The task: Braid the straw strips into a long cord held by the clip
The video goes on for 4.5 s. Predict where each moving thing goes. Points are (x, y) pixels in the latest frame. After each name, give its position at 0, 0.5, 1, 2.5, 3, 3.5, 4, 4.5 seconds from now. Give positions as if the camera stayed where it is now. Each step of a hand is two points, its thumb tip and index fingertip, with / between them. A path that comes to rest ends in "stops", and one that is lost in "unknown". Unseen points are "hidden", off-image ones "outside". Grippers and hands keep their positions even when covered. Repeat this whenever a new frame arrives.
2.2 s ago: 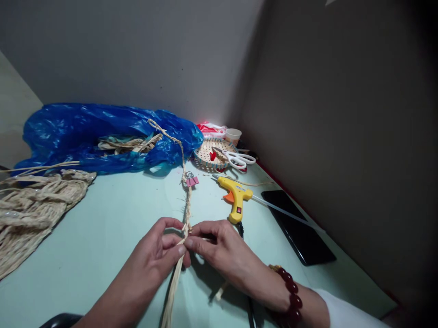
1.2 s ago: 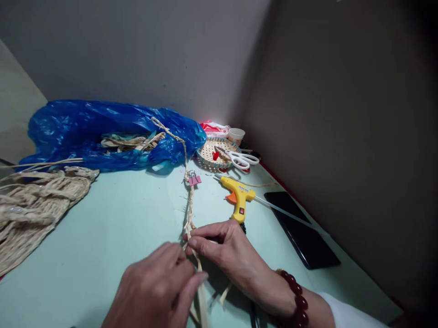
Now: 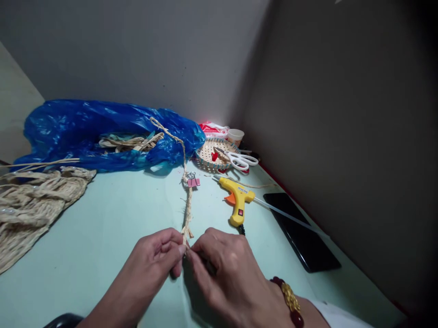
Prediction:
left hand: (192, 247)/(186, 256) (189, 246)/(187, 255) (185, 249)/(180, 258) (188, 251)/(178, 267) (186, 252)/(181, 270) (187, 261)/(180, 280) (184, 278)/(181, 305) (183, 265)/(180, 284)
right hand: (193, 256)/(194, 268) (188, 257)/(188, 259) (188, 247)/(189, 262) (193, 260)/(194, 273) (180, 292)/(182, 295) (182, 260)/(180, 274) (191, 260)/(213, 278) (186, 262)/(184, 289)

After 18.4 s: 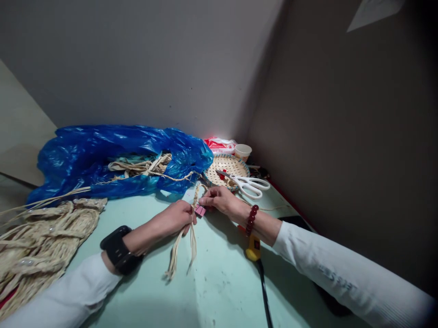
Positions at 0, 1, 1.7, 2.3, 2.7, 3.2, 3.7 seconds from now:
braided straw cord: (197, 189) (201, 190) (204, 189) (201, 191) (196, 195) (195, 215) (199, 225)
pink binder clip: (200, 210) (200, 208) (201, 206) (198, 208) (196, 216) (199, 240) (199, 267)
left hand: (191, 219)/(194, 223) (194, 214)/(187, 224) (195, 210)/(187, 221) (191, 214)/(188, 224) (195, 226)/(191, 243) (201, 252)/(197, 273) (200, 283)/(194, 302)
right hand: (197, 202)/(204, 206) (199, 200)/(204, 203) (200, 198)/(204, 203) (198, 200)/(200, 206) (198, 206)/(202, 197) (200, 230)/(200, 233) (198, 246)/(198, 232)

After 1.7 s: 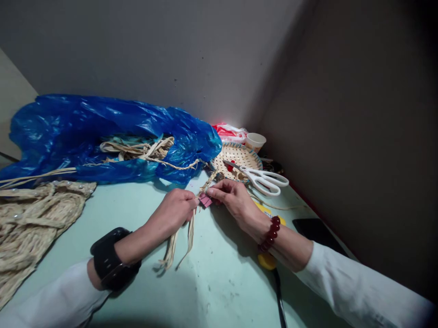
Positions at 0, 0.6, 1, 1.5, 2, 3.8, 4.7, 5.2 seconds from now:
braided straw cord: (210, 179) (207, 182) (201, 185) (199, 210) (204, 222) (189, 202) (193, 185) (192, 184)
pink binder clip: (205, 200) (202, 201) (199, 210) (203, 240) (202, 273) (194, 254) (205, 218) (206, 220)
left hand: (198, 203)/(189, 216) (194, 208)/(190, 219) (198, 222)/(193, 242) (205, 255)/(199, 281) (203, 294)/(194, 316) (202, 270)/(189, 291) (207, 230)/(202, 246) (207, 230)/(205, 248)
right hand: (206, 190)/(209, 196) (203, 192)/(205, 199) (204, 199)/(208, 189) (205, 228)/(204, 232) (204, 251)/(203, 232) (212, 247)/(206, 248) (213, 193)/(208, 190) (216, 192)/(210, 193)

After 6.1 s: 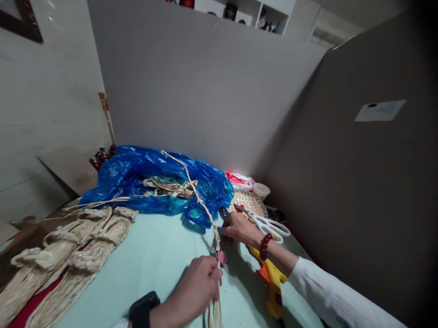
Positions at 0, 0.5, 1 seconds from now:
braided straw cord: (209, 217) (210, 221) (211, 227)
left hand: (219, 271)/(220, 283) (219, 278)/(219, 293) (218, 278)/(219, 300)
right hand: (228, 232)/(226, 238) (230, 241)/(225, 243) (246, 276)/(232, 263)

